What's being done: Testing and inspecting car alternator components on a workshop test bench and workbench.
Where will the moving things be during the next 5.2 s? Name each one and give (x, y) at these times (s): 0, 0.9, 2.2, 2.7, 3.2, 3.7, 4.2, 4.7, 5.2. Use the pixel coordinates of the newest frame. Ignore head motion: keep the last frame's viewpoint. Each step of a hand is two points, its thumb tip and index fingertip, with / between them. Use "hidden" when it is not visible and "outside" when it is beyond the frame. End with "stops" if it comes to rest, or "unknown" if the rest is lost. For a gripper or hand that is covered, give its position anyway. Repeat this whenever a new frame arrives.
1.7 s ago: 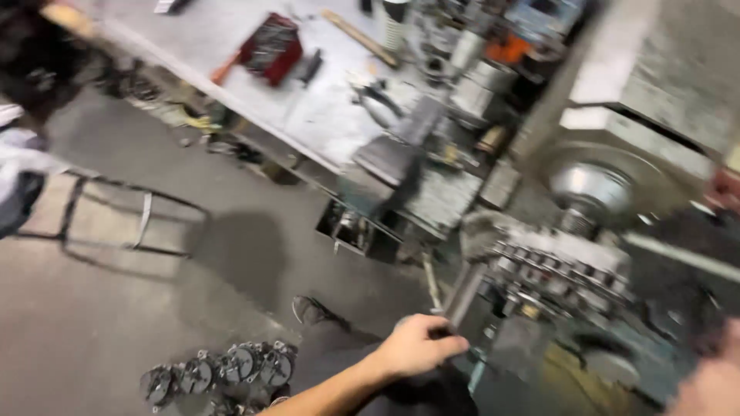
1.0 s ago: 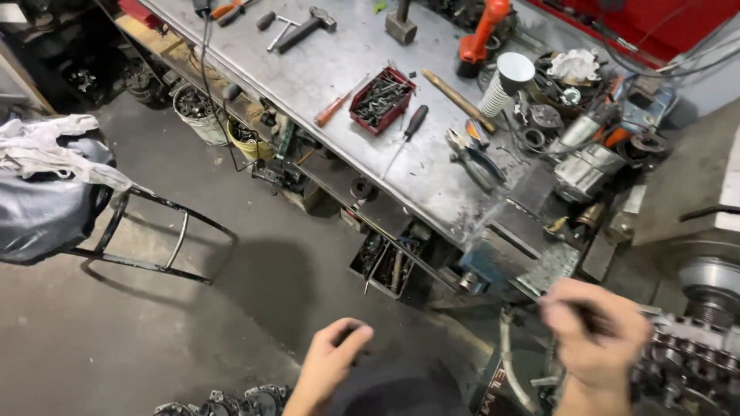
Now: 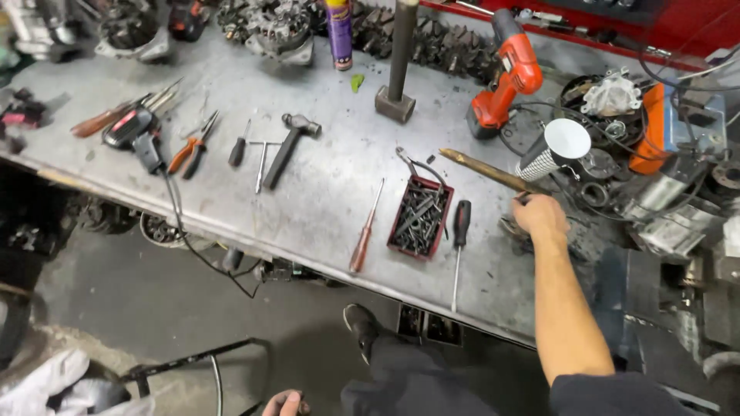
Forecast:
red plastic bin of bolts: (420, 217) (420, 217) (433, 221) (430, 221) (398, 191) (442, 171) (444, 185) stops
red-handled screwdriver: (365, 235) (365, 235) (365, 235) (378, 226) (341, 194) (306, 155) (297, 167) (285, 172) (285, 172)
ball-peen hammer with black handle: (288, 147) (288, 147) (302, 134) stops
right hand: (517, 197)/(521, 201) (402, 188)/(410, 170) (398, 240)/(459, 225) (400, 248)/(448, 216) (370, 214)/(416, 184) (396, 178)/(453, 170) (420, 270)/(447, 266) outside outside

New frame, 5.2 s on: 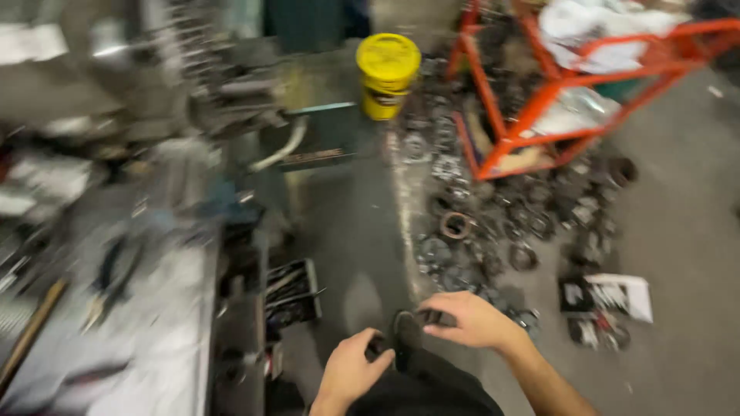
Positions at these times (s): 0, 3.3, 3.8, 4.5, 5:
right hand: (420, 335)/(414, 315) (367, 301)/(350, 291) outside outside outside

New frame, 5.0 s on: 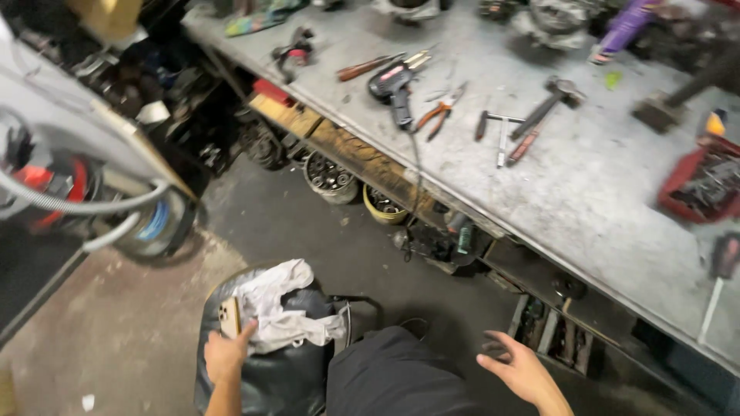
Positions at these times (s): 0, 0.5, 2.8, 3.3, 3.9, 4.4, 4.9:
white rag: (283, 306) (311, 271) hidden hidden hidden hidden hidden
left hand: (256, 322)/(223, 339) (304, 268)/(278, 260) outside outside outside outside outside
right hand: (478, 352)/(483, 334) (509, 387)/(513, 365) unknown

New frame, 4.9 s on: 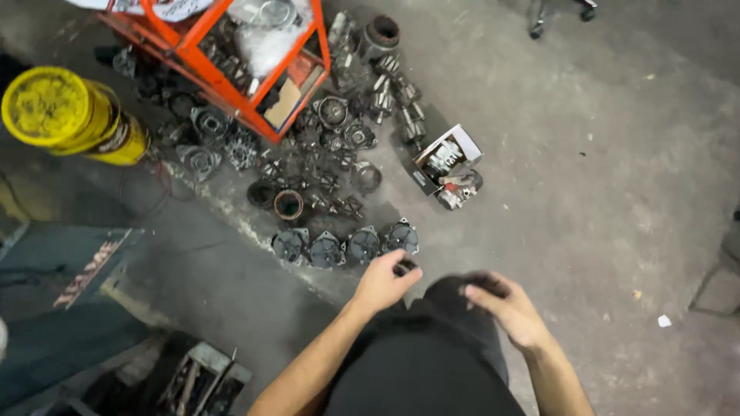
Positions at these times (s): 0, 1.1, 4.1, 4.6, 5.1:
left hand: (417, 275)/(414, 271) (389, 210)/(386, 211) unknown
right hand: (466, 293)/(461, 285) (372, 161)/(371, 162) unknown

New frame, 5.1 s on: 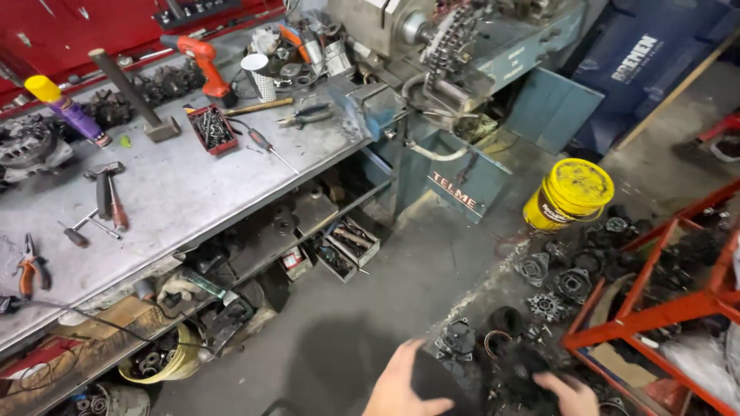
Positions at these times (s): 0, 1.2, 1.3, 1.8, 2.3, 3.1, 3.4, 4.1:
black alternator rotor: (526, 372) (378, 69) (380, 65) (375, 55) (373, 58) (363, 61) (364, 57) (372, 57)
steel vise handle: (399, 144) hidden hidden (367, 144) (369, 147) (373, 152) (417, 117) (405, 145)
left hand: (447, 400)/(423, 340) (386, 77)/(373, 63) (385, 72)/(379, 61) (372, 63)/(376, 52) (371, 74)/(374, 50) (359, 71)/(366, 58) (362, 70)/(370, 49) (375, 71)/(373, 52)
right hand: (524, 361)/(522, 358) (408, 138)/(393, 145) (413, 138)/(400, 147) (390, 155)/(386, 152) (417, 130)/(424, 121) (396, 177)/(391, 166) (429, 143)/(435, 139) (404, 173)/(405, 168)

